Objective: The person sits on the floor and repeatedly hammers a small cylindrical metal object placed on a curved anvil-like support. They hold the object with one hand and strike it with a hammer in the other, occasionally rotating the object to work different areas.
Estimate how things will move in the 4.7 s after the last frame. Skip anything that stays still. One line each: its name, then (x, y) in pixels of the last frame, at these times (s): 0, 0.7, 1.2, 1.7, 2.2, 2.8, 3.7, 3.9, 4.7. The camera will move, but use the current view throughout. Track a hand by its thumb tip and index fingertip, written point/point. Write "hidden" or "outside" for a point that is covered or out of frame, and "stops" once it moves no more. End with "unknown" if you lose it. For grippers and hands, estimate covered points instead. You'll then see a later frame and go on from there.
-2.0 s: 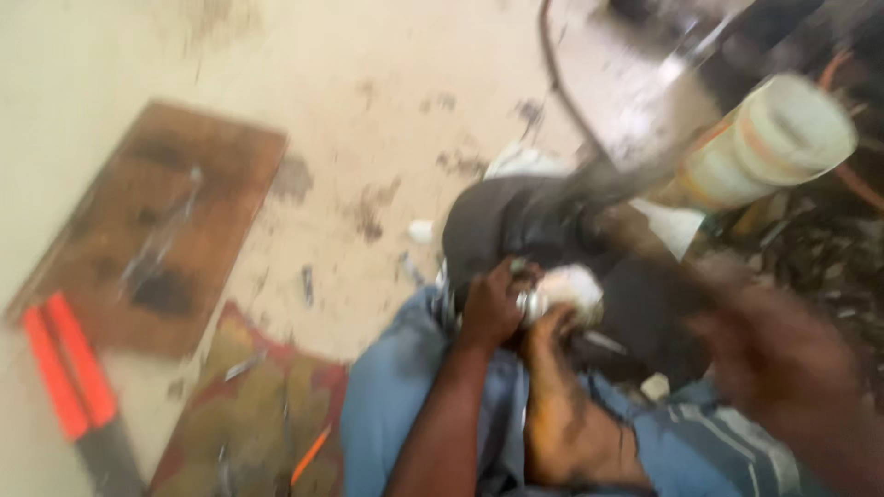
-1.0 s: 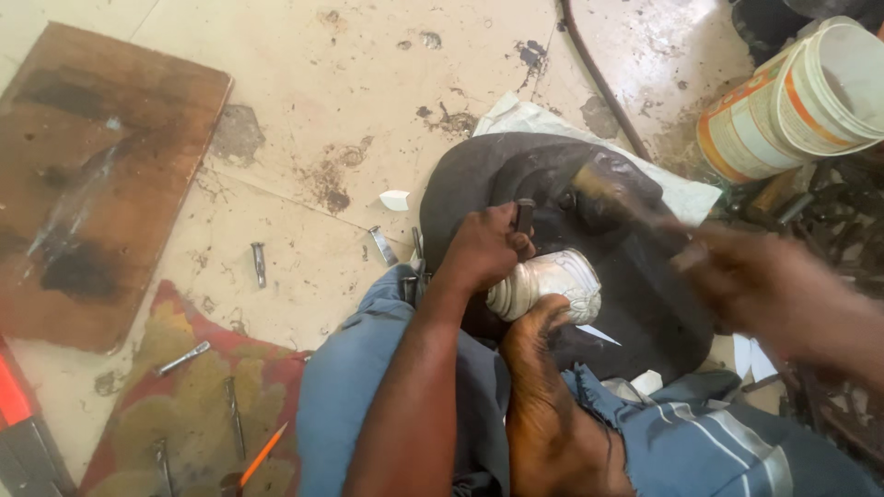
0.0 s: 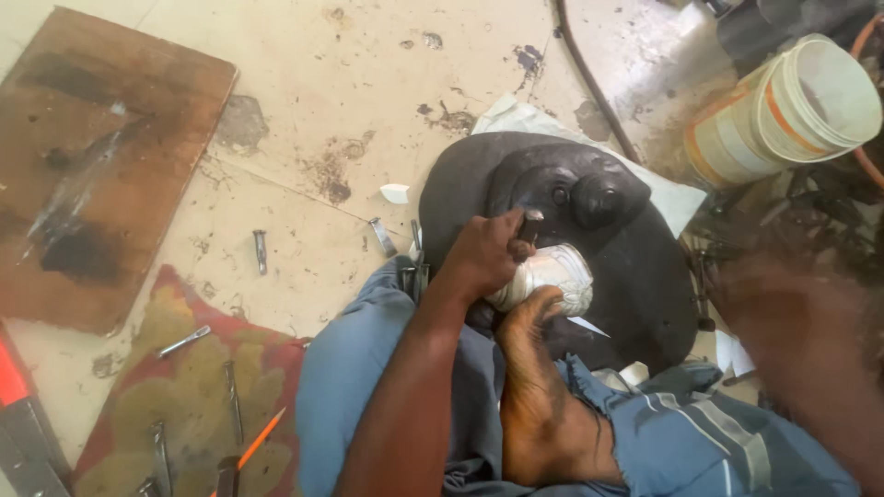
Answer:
wooden-handled hammer: hidden hidden (602, 310) (800, 334) (596, 347) (601, 398) (635, 174) (665, 225) (740, 355)
small steel punch: (529, 229) (518, 263) (514, 292) (532, 283) (518, 322) (522, 333) (486, 249) (490, 266) (498, 291)
left hand: (529, 242)/(522, 226) (513, 273)/(520, 249) (537, 305)/(517, 269) (534, 312)/(525, 293) (543, 313)/(533, 294) (529, 334)/(513, 316) (498, 263)/(502, 251) (493, 275)/(500, 265) (509, 314)/(514, 293)
right hand: (668, 295)/(669, 260) (696, 355)/(694, 305) (666, 389)/(671, 354) (710, 413)/(717, 372) (655, 425)/(667, 385) (644, 432)/(657, 396) (694, 309)/(692, 248) (707, 330)/(706, 279) (697, 442)/(715, 389)

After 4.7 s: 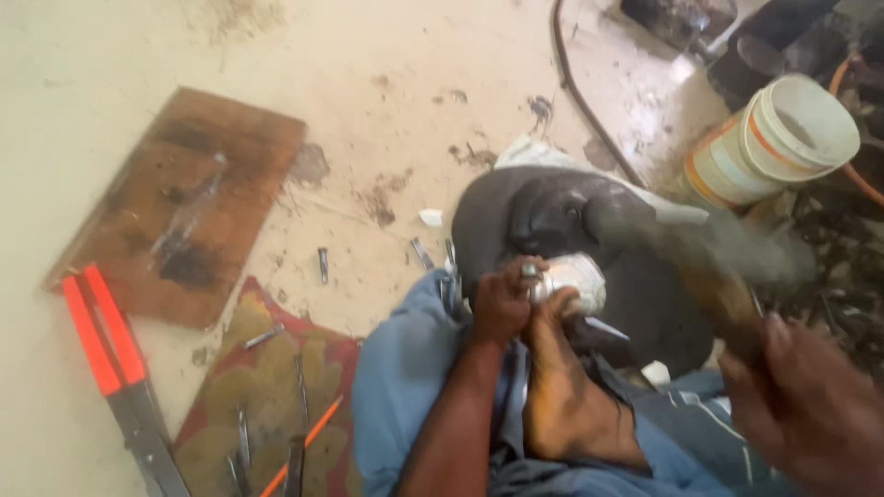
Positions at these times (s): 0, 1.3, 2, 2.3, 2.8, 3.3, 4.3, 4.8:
wooden-handled hammer: (725, 297) (701, 236) (634, 323) (643, 315) (654, 339) (651, 331) (651, 331) (651, 353)
engraved silver cylindrical vessel: (564, 284) (564, 284) (564, 284) (564, 284) (564, 284) (568, 259) (576, 271) (579, 267)
small steel punch: (529, 276) (521, 257) (548, 277) (557, 305) hidden hidden hidden hidden
left hand: (539, 295)/(542, 277) (530, 263)/(534, 255) (541, 285)/(551, 262) (537, 308)/(552, 281) (483, 289)/(469, 277) (546, 269)/(543, 239) (524, 259)/(518, 281) (547, 260)/(539, 242)
right hand: (697, 372)/(697, 312) (747, 336)/(759, 283) (672, 382)/(678, 341) (682, 384)/(687, 348) (672, 362)/(682, 317) (590, 263)/(593, 241) (591, 262)/(586, 239) (657, 285)/(647, 269)

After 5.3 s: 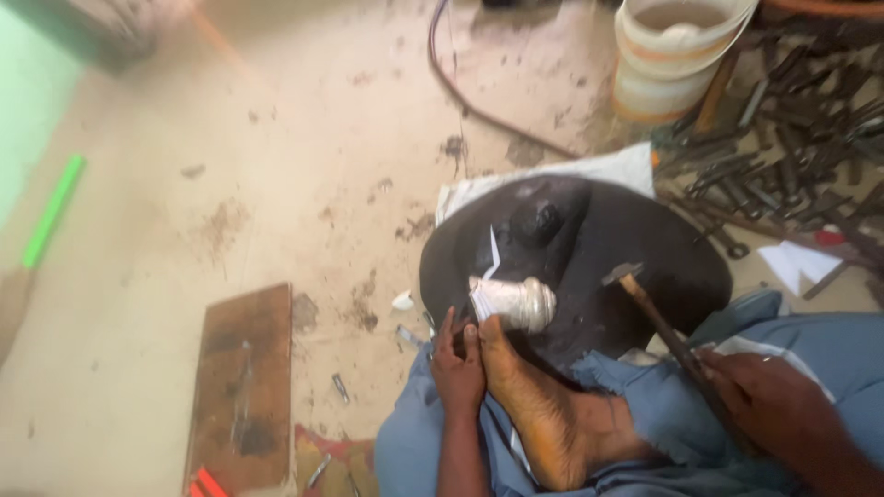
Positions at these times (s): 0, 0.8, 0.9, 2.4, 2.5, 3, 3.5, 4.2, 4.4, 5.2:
wooden-handled hammer: (670, 338) (661, 343) (654, 339) (651, 327) (644, 322) (635, 337) (639, 328) (631, 281) (603, 267) (573, 239)
engraved silver cylindrical vessel: (512, 302) (525, 312) (519, 306) (508, 241) (508, 258) (506, 296) stops
small steel punch: hidden hidden hidden hidden hidden hidden (398, 342) (486, 259) (491, 263) (487, 254)
left hand: (465, 328)/(447, 311) (495, 292)/(475, 285) (490, 292)/(474, 290) (487, 276)/(483, 264) (484, 285)/(476, 271) (466, 376)/(435, 358) (417, 337)/(399, 329) (503, 268)/(502, 256) (508, 271)/(507, 262) (506, 259)/(506, 250)
right hand: (710, 386)/(704, 359) (697, 421)/(695, 384) (692, 417)/(694, 382) (528, 311)/(530, 293) (509, 313)/(509, 294) (495, 362)/(481, 328) (679, 373)/(680, 340) (643, 318)/(648, 297) (628, 298)/(631, 272) (593, 271)/(585, 247)

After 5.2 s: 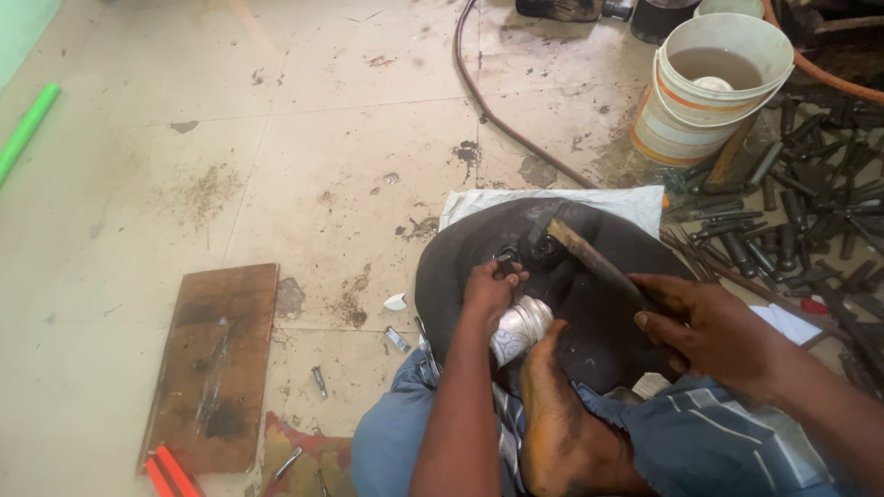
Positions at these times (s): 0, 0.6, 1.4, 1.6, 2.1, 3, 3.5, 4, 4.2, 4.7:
wooden-handled hammer: (601, 269) (559, 264) (564, 233) (583, 264) (581, 246) (614, 324) (614, 340) (612, 351) (619, 378) (654, 391)
small steel punch: (503, 266) (505, 279) (510, 284) (511, 281) (518, 275) (524, 298) (528, 302) (533, 316) (538, 316) (551, 316)
left hand: (522, 276)/(524, 265) (521, 283)/(510, 281) (528, 285)/(512, 284) (527, 287)/(512, 282) (526, 290)/(513, 284) (528, 307)/(520, 301) (531, 318)/(525, 308) (552, 315)/(542, 295) (557, 324)/(545, 304) (552, 331)/(547, 305)
right hand: (629, 319)/(620, 287) (581, 278)/(560, 234) (611, 286)/(581, 236) (614, 296)/(590, 245) (635, 330)/(620, 272) (655, 405)/(655, 347) (656, 416)/(658, 374) (667, 440)/(663, 409) (667, 452)/(670, 424) (672, 460)/(678, 436)

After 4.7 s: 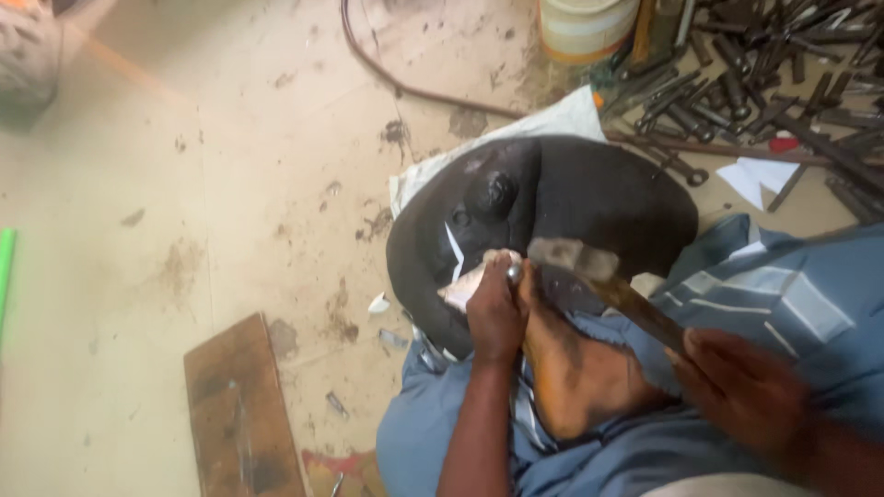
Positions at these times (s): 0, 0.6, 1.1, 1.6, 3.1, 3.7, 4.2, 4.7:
wooden-handled hammer: (638, 309) (600, 271) (574, 214) (592, 275) (618, 288) (627, 274) (643, 269) (617, 247)
engraved silver cylindrical vessel: (477, 282) (477, 282) (477, 282) (477, 282) (476, 303) (483, 292) (498, 300) (498, 300)
small steel punch: (514, 275) (475, 243) (484, 253) (497, 269) (401, 302) (412, 301) (429, 244) (447, 243)
left hand: (521, 288)/(506, 266) (490, 249)/(479, 240) (498, 259)/(489, 250) (511, 275)/(493, 266) (415, 304)/(420, 299) (417, 294)/(415, 306) (441, 260)/(433, 246) (460, 252)/(452, 233)
right hand: (676, 370)/(672, 345) (626, 310)/(626, 255) (598, 262)/(597, 206) (615, 322)/(613, 267) (629, 340)/(638, 290) (635, 326)/(644, 279) (656, 319)/(663, 277) (652, 306)/(648, 251)

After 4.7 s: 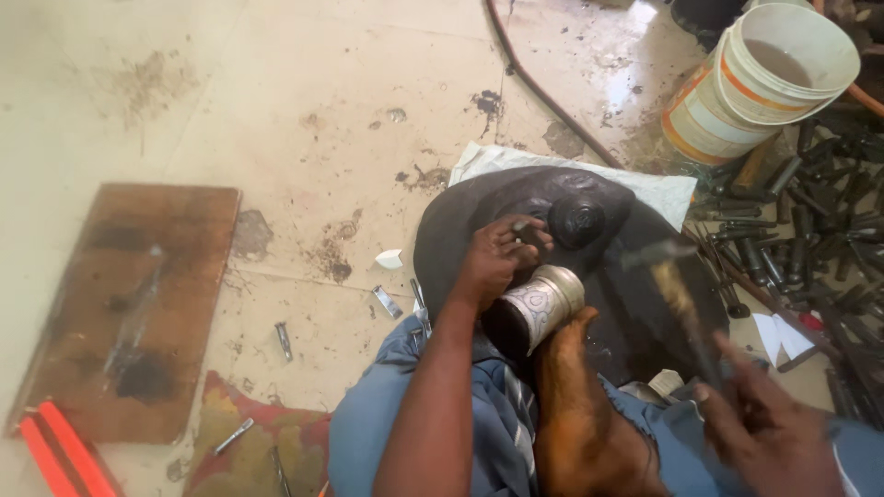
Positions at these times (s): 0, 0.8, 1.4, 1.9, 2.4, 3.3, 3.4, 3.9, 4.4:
wooden-handled hammer: (691, 324) (611, 251) (605, 285) (729, 262) (664, 327) (659, 368) (705, 423) (682, 411) (699, 402)
small steel punch: (525, 235) (533, 252) (544, 263) (562, 258) (565, 281) (578, 296) (583, 288) (588, 303) (599, 308)
left hand: (533, 251)/(536, 228) (545, 264)/(549, 253) (559, 278)/(563, 263) (563, 285)/(565, 274) (569, 281)/(574, 272) (564, 285)/(582, 274) (553, 305)/(575, 290) (572, 306)/(594, 287) (585, 285)/(601, 270)
right hand: (706, 395)/(717, 342) (652, 300)/(635, 239) (675, 336)/(671, 275) (711, 376)/(721, 323) (699, 428)/(711, 373) (686, 457)/(701, 412) (678, 465)/(695, 436) (678, 466)/(689, 425) (706, 448)/(734, 413)

